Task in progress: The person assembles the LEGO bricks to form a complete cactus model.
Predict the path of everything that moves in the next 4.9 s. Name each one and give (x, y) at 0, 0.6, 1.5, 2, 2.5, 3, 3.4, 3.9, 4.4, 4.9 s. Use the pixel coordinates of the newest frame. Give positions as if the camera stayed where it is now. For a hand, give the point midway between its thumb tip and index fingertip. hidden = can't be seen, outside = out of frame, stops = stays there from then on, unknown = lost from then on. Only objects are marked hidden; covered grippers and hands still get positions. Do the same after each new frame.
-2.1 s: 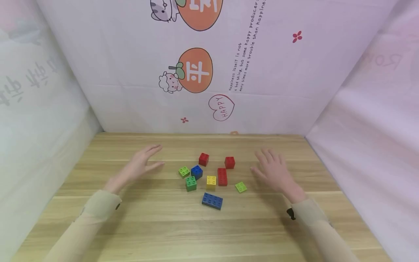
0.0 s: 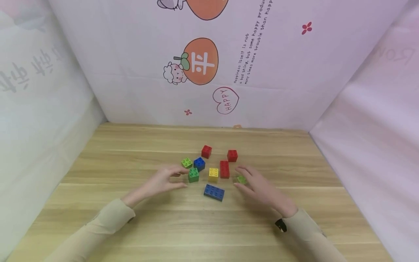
right hand: (238, 176) (235, 180) (229, 187) (226, 188) (223, 192) (221, 194) (219, 194) (218, 194) (219, 195) (223, 193)

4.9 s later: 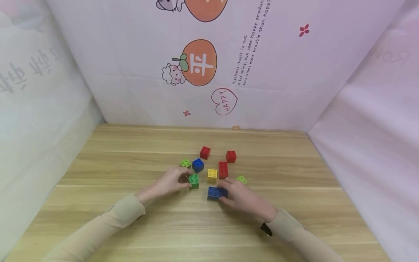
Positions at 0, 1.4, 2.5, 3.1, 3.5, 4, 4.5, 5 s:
dark green square brick: (194, 181) (200, 189) (202, 193) (203, 196) stops
long blue brick: (217, 193) (219, 189) (214, 189) (211, 188) stops
left hand: (197, 182) (203, 190) (207, 192) stops
right hand: (222, 194) (223, 190) (218, 190) (216, 190) stops

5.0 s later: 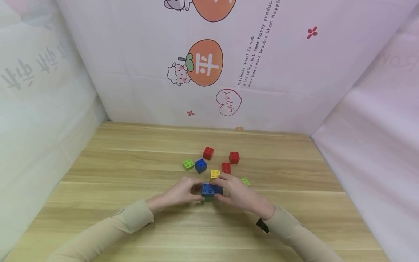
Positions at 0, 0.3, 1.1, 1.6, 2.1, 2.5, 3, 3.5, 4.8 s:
left hand: (211, 193) (211, 193) (211, 193) (211, 193) (211, 194) (210, 194) (210, 195) (210, 195) (197, 171)

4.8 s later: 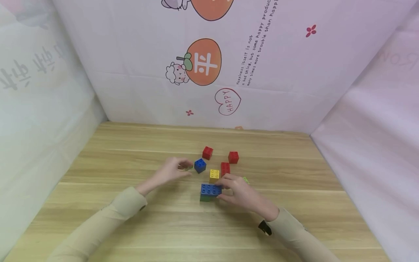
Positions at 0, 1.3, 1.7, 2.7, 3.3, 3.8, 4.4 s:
lime green square brick: hidden (188, 163) (188, 164) (185, 166) (187, 169) (193, 173) (200, 178)
left hand: (196, 171) (193, 167) (193, 166) (190, 168) (191, 171) (197, 174) (203, 180)

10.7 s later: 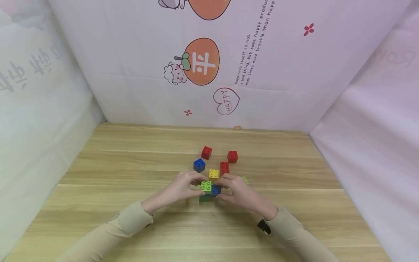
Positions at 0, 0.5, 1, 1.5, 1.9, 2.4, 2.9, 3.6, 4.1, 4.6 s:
dark green square brick: (205, 199) (206, 199) (208, 201) (211, 202) (213, 203) stops
long blue brick: (213, 190) (214, 191) (216, 193) (220, 194) (222, 196) stops
lime green square brick: (206, 186) (207, 187) (209, 188) (212, 190) (215, 191) stops
left hand: (211, 188) (212, 188) (214, 190) (218, 192) (220, 193) (221, 194) (221, 193) (220, 167) (227, 160) (231, 162)
right hand: (219, 192) (220, 193) (221, 193) (224, 195) (227, 196) (228, 197) stops

